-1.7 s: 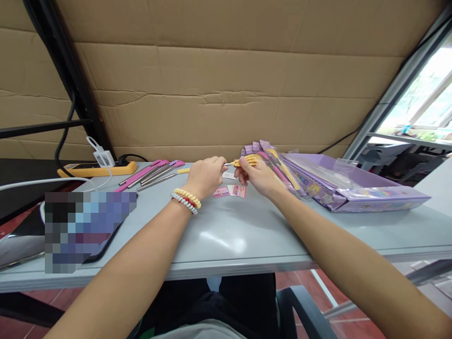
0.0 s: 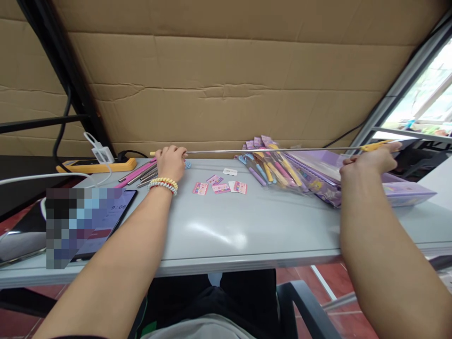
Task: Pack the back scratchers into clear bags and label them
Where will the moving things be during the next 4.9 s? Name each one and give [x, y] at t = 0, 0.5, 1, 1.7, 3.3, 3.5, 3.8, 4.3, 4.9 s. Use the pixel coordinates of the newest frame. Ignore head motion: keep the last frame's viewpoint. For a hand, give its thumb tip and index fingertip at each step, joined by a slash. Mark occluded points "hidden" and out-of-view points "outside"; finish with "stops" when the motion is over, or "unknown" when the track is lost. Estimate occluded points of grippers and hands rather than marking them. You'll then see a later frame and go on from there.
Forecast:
yellow telescopic back scratcher: [272, 150] [231, 143] [219, 158] [224, 165] [223, 160] [221, 160] [217, 151] [217, 141] [252, 159]
clear plastic bag: hidden hidden hidden hidden hidden [286, 143] [292, 122] [220, 168] [233, 171]
left hand: [183, 154]/[188, 155] [201, 149]/[203, 152] [222, 158]/[221, 162] [228, 167]/[221, 173] [214, 166]/[212, 172] [213, 165]/[211, 171] [209, 159]/[208, 163] [209, 152]/[209, 155] [227, 167]/[226, 176]
right hand: [405, 147]/[379, 153] [290, 128]/[288, 142] [236, 159]/[238, 164] [239, 165]/[243, 165] unknown

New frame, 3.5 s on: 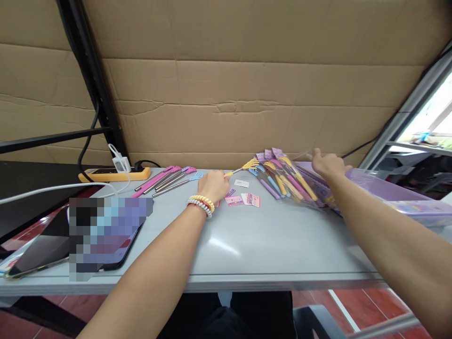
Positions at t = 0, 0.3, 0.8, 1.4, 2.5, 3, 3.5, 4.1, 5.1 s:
yellow telescopic back scratcher: [235, 171] [232, 163] [233, 153] [267, 172] [271, 169] [266, 174] [262, 178] [259, 175] [284, 162]
clear plastic bag: [299, 156] [307, 136] [235, 179] [248, 183] [219, 150] [209, 146] [218, 148] [236, 160] [228, 166]
left hand: [228, 177]/[225, 183] [224, 171]/[223, 175] [226, 164]/[224, 167] [243, 179]/[241, 188] [250, 181]/[241, 194] [230, 168]/[229, 176] [235, 176]/[230, 172] [246, 188]/[243, 182] [201, 163]/[204, 160]
right hand: [314, 152]/[313, 162] [316, 152]/[309, 147] [245, 188]/[238, 187] [257, 178]/[259, 174] [256, 177]/[267, 173] [254, 187]/[263, 177] [248, 190]/[259, 182] [241, 190]/[256, 178] [270, 164]/[283, 164]

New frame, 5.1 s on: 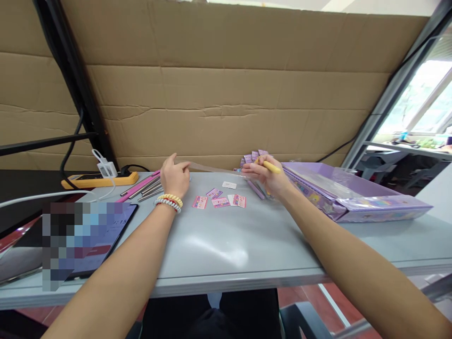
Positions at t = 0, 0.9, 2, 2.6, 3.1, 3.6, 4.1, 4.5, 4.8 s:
yellow telescopic back scratcher: [263, 163] [243, 177] [245, 172] [240, 172] [239, 174] [236, 174] [229, 176] [227, 177] [225, 175]
clear plastic bag: [212, 169] [187, 166] [203, 165] [198, 165] [201, 163] [208, 165] [205, 164] [210, 168] [208, 166]
left hand: [186, 166]/[190, 164] [217, 175]/[216, 178] [212, 174]/[208, 172] [205, 167]/[201, 169] [209, 167]/[205, 168] [219, 170]/[214, 169] [220, 169]/[218, 172] [231, 176]/[227, 182] [223, 166]/[219, 170]
right hand: [250, 166]/[263, 165] [232, 187]/[232, 185] [239, 192]/[235, 178] [242, 180]/[245, 174] [243, 181]/[243, 178] [237, 180]/[239, 180] [234, 181]/[231, 181] [234, 181]/[232, 184] [230, 181]/[229, 182]

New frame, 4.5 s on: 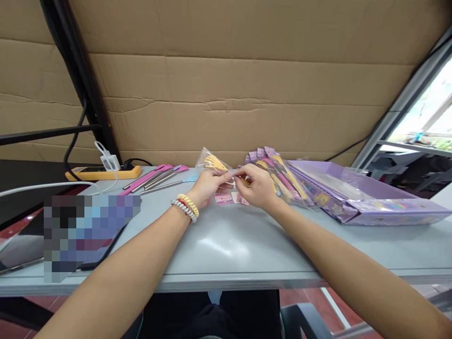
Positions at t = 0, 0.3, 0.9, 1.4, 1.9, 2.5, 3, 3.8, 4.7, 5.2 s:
yellow telescopic back scratcher: [232, 173] [229, 171] [215, 163] [206, 161] [208, 160] [206, 155] [209, 154] [192, 155] [215, 160] [219, 155]
clear plastic bag: [214, 164] [212, 162] [204, 158] [182, 149] [193, 151] [204, 152] [207, 153] [192, 154] [214, 156] [218, 149]
left hand: [236, 173]/[232, 178] [227, 162]/[223, 166] [213, 155]/[209, 159] [216, 155]/[212, 159] [224, 160]/[218, 164] [237, 174]/[233, 177] [237, 180]/[232, 182] [220, 168]/[217, 171] [237, 175]/[231, 190] [237, 188]/[238, 186]
right hand: [239, 178]/[237, 181] [234, 178]/[233, 179] [235, 179]/[240, 178] [237, 182]/[237, 176] [235, 183]/[246, 178] [231, 185]/[241, 168] [230, 194]/[228, 168] [239, 190]/[232, 178] [231, 191]/[237, 192] [229, 190]/[240, 187]

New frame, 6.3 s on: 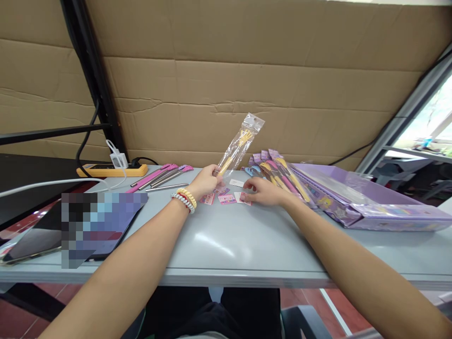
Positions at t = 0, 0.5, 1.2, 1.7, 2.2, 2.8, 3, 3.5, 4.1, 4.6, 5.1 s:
yellow telescopic back scratcher: [232, 157] [232, 158] [228, 158] [232, 161] [238, 162] [240, 168] [239, 168] [235, 169] stops
clear plastic bag: [237, 150] [236, 153] [234, 151] [237, 156] [246, 155] [248, 164] [248, 163] [245, 163] [243, 165] stops
purple label card: [222, 190] [222, 190] [234, 196] [240, 190] [267, 155] [282, 152] [281, 153] [285, 152] [284, 154] [285, 156] [289, 158]
left hand: [225, 179]/[224, 174] [221, 179]/[222, 174] [217, 178]/[218, 170] [219, 180]/[221, 175] [219, 180]/[224, 174] [214, 179]/[222, 174] [213, 177]/[220, 173] stops
right hand: [240, 198]/[244, 192] [229, 196]/[224, 189] [238, 195]/[238, 197] [235, 192]/[246, 195] [276, 160]/[281, 163] [279, 161]/[286, 166] [281, 161]/[286, 166] [286, 160]/[291, 161] [280, 159]/[286, 155] [278, 161]/[280, 155] [286, 163]/[284, 157]

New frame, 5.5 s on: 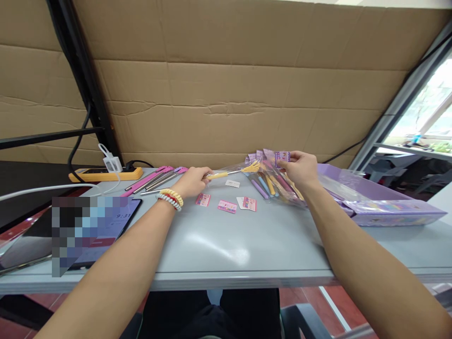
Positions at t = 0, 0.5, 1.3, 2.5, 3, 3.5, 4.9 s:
purple label card: [282, 157] [277, 160] [268, 164] [262, 162] [266, 165] [265, 164] [271, 162]
right hand: [275, 161]/[279, 159] [268, 165]/[283, 162] [270, 164]/[269, 160] [264, 169]/[266, 164] [268, 166]/[268, 163] [267, 162]/[268, 157] [261, 168]/[265, 167]

